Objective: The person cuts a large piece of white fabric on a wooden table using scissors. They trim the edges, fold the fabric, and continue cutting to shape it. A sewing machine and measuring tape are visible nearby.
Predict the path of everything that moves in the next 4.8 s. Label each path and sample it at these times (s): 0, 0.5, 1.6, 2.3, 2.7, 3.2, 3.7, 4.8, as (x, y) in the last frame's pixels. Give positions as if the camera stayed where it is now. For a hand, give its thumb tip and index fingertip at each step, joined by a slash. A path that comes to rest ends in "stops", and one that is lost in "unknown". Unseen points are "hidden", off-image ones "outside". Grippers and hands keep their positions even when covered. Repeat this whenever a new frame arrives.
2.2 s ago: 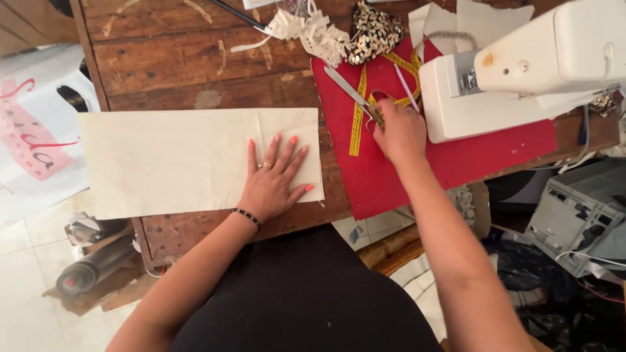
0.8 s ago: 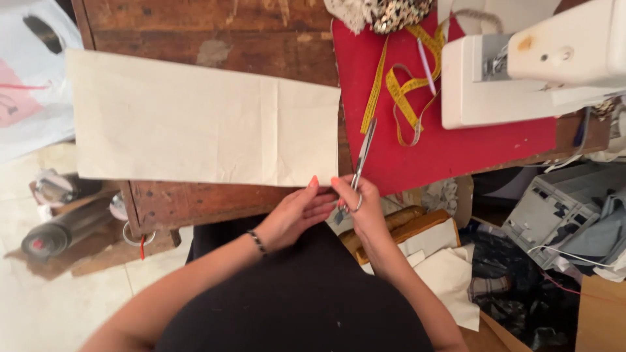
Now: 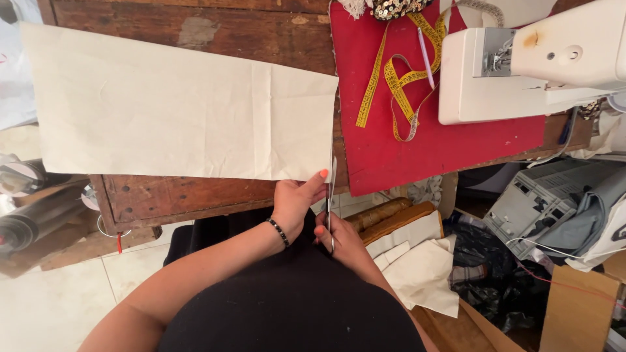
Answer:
white fabric piece: (188, 115) (190, 116) (187, 118) (187, 119) (190, 124) (194, 120) (194, 127) (199, 130)
metal scissors: (331, 200) (330, 201) (329, 197) (329, 196) (332, 188) (331, 189) (333, 193) (341, 164)
left hand: (325, 174)/(321, 179) (326, 173)/(323, 180) (325, 180)/(321, 193) (323, 188)/(319, 200) (321, 194)/(318, 204) (308, 206)/(310, 214) (332, 122)/(329, 103) (335, 111)/(341, 106)
right hand: (315, 227)/(317, 231) (313, 228)/(318, 233) (311, 219)/(316, 227) (311, 222)/(316, 227) (313, 208)/(319, 218) (313, 208)/(315, 220) (315, 215)/(321, 224) (312, 201)/(323, 173)

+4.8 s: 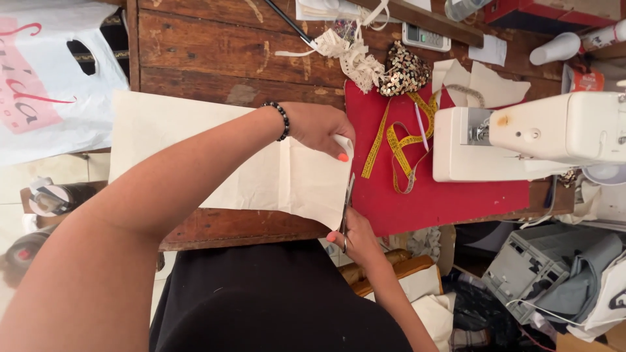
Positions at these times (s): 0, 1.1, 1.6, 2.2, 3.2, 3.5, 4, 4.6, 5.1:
metal scissors: (347, 205) (349, 197) (349, 188) (349, 186) (351, 177) (352, 174) (351, 161) (350, 159) (360, 157)
left hand: (347, 160)/(351, 157) (348, 149)/(353, 148) (345, 151)/(345, 149) (346, 136)/(350, 132) (344, 132)/(346, 123) (346, 128)/(349, 122) stops
right hand: (320, 236)/(330, 213) (323, 222)/(335, 213) (323, 213)/(338, 197) (326, 211)/(339, 198) (327, 202)/(344, 196) (331, 201)/(344, 196) (327, 195)/(343, 179) (327, 188)/(349, 178) (335, 183)/(352, 182)

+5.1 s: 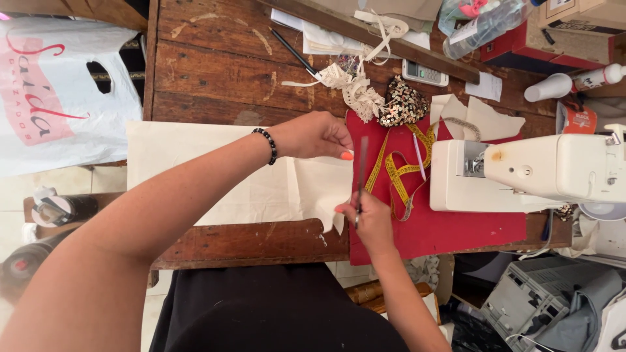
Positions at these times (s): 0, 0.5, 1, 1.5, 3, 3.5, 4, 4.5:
white fabric piece: (245, 182) (238, 170) (254, 175) (254, 131) (225, 211) (219, 212) (214, 213) (215, 216)
metal scissors: (360, 184) (404, 186) (352, 126) (325, 170) (341, 228) (348, 234) (332, 291) (327, 286)
left hand: (349, 157)/(353, 153) (296, 170)/(312, 150) (261, 212)/(264, 179) (265, 169)/(254, 135) (312, 170)/(305, 156) (307, 259)/(310, 270) (318, 264)/(315, 271) (320, 265)/(319, 270)
right hand: (334, 209)/(351, 208) (373, 208)/(382, 207) (346, 150)/(365, 148) (316, 202)/(317, 201) (319, 242)/(330, 246) (324, 252)/(335, 253) (320, 330)/(323, 317) (309, 320)/(319, 315)

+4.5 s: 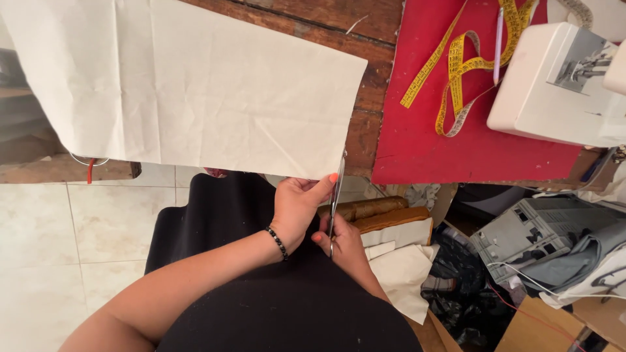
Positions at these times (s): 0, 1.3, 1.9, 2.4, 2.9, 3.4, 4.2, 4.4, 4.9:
white fabric piece: (196, 93) (191, 98) (195, 99) (196, 99) (198, 103) (195, 106) (192, 116) stops
metal scissors: (335, 200) (333, 199) (333, 194) (332, 194) (339, 184) (339, 183) (343, 172) stops
left hand: (335, 177)/(331, 182) (331, 180)/(327, 189) (331, 188)/(328, 196) (331, 186)/(328, 197) (326, 192)/(320, 193) (329, 195)/(322, 192) (327, 198)/(322, 189) (326, 198)/(323, 189) (322, 197)/(318, 188)
right hand: (311, 235)/(322, 231) (311, 230)/(322, 224) (309, 220)/(319, 223) (308, 221)/(319, 223) (314, 214)/(323, 213) (313, 209)/(321, 215) (314, 202)/(321, 206) stops

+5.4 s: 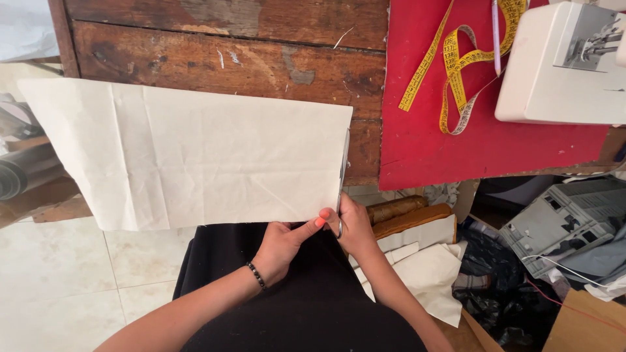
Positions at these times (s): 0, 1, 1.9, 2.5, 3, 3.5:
white fabric piece: (194, 159) (196, 169) (198, 175) (196, 166) (208, 162) (188, 65)
metal scissors: (341, 183) (343, 179) (349, 178) (425, 84) (433, 90) (433, 90)
left hand: (326, 221)/(319, 210) (321, 232)/(324, 217) (318, 245)/(275, 259) (320, 223)/(300, 220) (163, 201)/(176, 217) (111, 132)/(86, 128)
right hand: (321, 207)/(331, 213) (323, 208)/(329, 203) (328, 208)/(342, 215) (442, 128)/(446, 90) (349, 192)/(344, 189) (394, 144)/(373, 136)

